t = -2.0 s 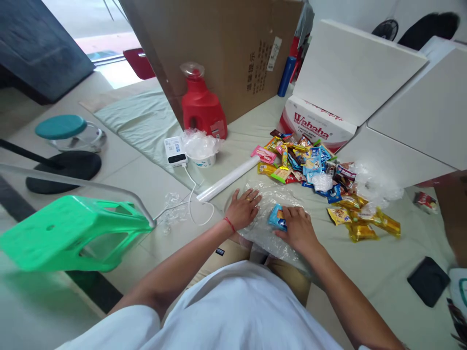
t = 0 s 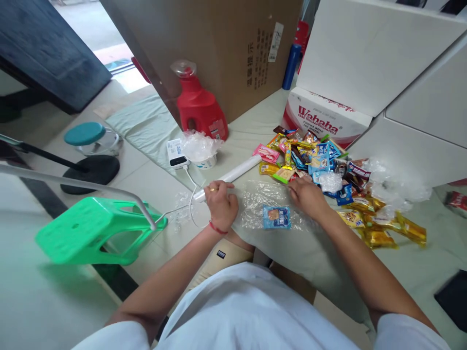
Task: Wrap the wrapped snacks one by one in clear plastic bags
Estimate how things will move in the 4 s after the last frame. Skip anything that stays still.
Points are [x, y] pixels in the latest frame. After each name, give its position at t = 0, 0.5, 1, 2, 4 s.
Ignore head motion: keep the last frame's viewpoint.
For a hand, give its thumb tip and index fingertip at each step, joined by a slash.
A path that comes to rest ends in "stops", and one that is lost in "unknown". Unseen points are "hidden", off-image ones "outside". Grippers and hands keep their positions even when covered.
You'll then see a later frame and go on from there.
clear plastic wrap sheet: [266, 205] [273, 208] [273, 215] [292, 220] hidden
left hand: [231, 196]/[234, 191] [269, 217]/[279, 212] [268, 216]/[267, 219] [278, 217]/[280, 226] [267, 214]/[272, 211]
right hand: [290, 190]/[287, 190] [275, 190]/[275, 190] [275, 215]/[270, 216] [278, 243]/[268, 233] unknown

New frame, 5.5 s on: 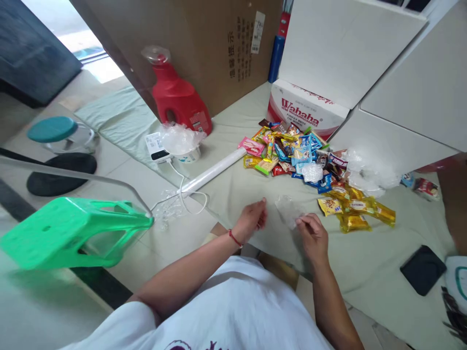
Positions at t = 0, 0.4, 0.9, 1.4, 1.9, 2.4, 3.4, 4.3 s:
clear plastic wrap sheet: [288, 211] [295, 215] [284, 213] [275, 218] [285, 219] [293, 216] [292, 222] [298, 221]
left hand: [270, 200]/[266, 212] [286, 218]/[284, 221] [270, 207]/[264, 210] [265, 209]/[258, 213] [260, 200]/[254, 212] [267, 200]/[262, 214] [253, 201]/[261, 218] [264, 212]/[264, 214]
right hand: [297, 221]/[296, 222] [298, 220]/[294, 216] [316, 220]/[316, 221] [296, 214]/[297, 215] [312, 218]/[314, 220] [271, 235]/[276, 224] [267, 210]/[269, 213] unknown

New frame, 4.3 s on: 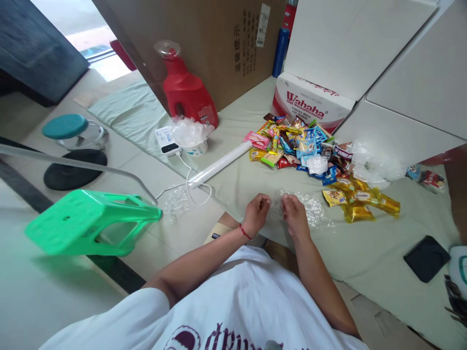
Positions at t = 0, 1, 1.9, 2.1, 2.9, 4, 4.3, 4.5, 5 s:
clear plastic wrap sheet: [303, 209] [303, 208] [298, 208] [296, 208] [278, 213] [289, 197] [291, 194] [289, 198] [288, 205]
left hand: [270, 200]/[270, 203] [282, 202]/[277, 203] [274, 193]/[270, 196] [275, 194]/[270, 197] [258, 188]/[252, 186] [259, 200]/[253, 200] [261, 198]/[254, 203] [260, 196]/[254, 203] [261, 196]/[255, 207]

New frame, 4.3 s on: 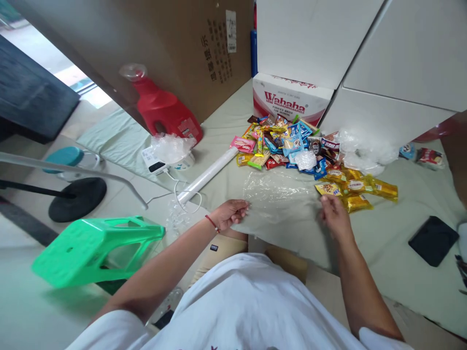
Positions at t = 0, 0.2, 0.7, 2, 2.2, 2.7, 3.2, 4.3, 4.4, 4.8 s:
clear plastic wrap sheet: [281, 194] [280, 199] [279, 206] [280, 205] [277, 206] [282, 213] [280, 217] [281, 221] [278, 219] [278, 217]
light blue snack packet: [293, 144] [293, 144] [293, 144] [293, 144] [293, 144] [293, 144] [321, 140] [277, 206] stops
left hand: [251, 203]/[245, 209] [252, 201]/[246, 209] [252, 201]/[247, 213] [263, 201]/[266, 189] [255, 198]/[260, 186] [257, 201]/[257, 185] [255, 201]/[257, 186] [261, 203]/[267, 192] [257, 201]/[261, 189] unknown
right hand: [322, 199]/[324, 197] [300, 227]/[306, 204] [309, 244]/[298, 243] [289, 221]/[281, 217] [309, 232]/[304, 237] [306, 156]/[300, 142] [311, 146]/[318, 135] [277, 212]/[275, 197] [276, 213]/[276, 197] [295, 174]/[296, 157]

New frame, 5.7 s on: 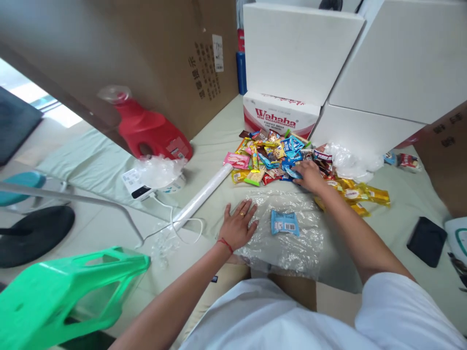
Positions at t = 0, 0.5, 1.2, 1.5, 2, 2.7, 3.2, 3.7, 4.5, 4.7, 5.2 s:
clear plastic wrap sheet: [282, 233] [277, 235] [280, 237] [286, 228] [283, 212] [294, 218] [292, 222] [286, 219] stops
blue and white snack packet: [294, 173] [282, 219] [290, 220] [290, 220] [290, 220] [295, 220] [285, 222] [286, 222] [288, 221] [289, 219] [292, 221]
left hand: [256, 222]/[258, 207] [256, 223]/[258, 207] [247, 268]/[258, 259] [252, 232]/[247, 238] [248, 203]/[245, 196] [280, 219]/[278, 202] [271, 212]/[270, 213] [283, 243]/[291, 233] [284, 230]/[285, 218] [284, 224]/[284, 222] [283, 221]/[284, 216]
right hand: [294, 178]/[290, 169] [291, 228]/[282, 214] [311, 279]/[302, 269] [323, 241]/[317, 242] [311, 206]/[307, 202] [297, 214]/[294, 214] [283, 214]/[281, 216] [282, 215]/[280, 216] [292, 211]/[292, 214] [289, 198]/[288, 188] [288, 201]/[286, 203]

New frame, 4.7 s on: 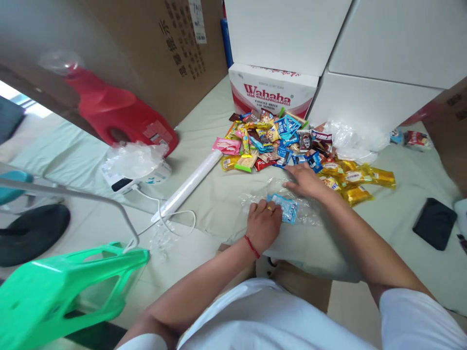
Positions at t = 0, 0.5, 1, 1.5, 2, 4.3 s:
clear plastic wrap sheet: [283, 204] [284, 209] [276, 214] [270, 219] [273, 224] [406, 133]
light blue snack packet: [282, 209] [286, 212] [273, 211] [273, 213] [275, 217] [406, 133]
blue and white snack packet: [285, 207] [288, 210] [273, 212] [274, 213] [275, 217] [406, 133]
left hand: [279, 212]/[279, 210] [278, 209]/[279, 203] [257, 204]/[254, 188] [235, 215]/[236, 223] [255, 215]/[250, 217] [242, 209]/[246, 203]
right hand: [285, 185]/[283, 174] [283, 187]/[281, 189] [281, 215]/[268, 212] [283, 215]/[269, 216] [281, 223]/[271, 220] [395, 135]/[402, 139]

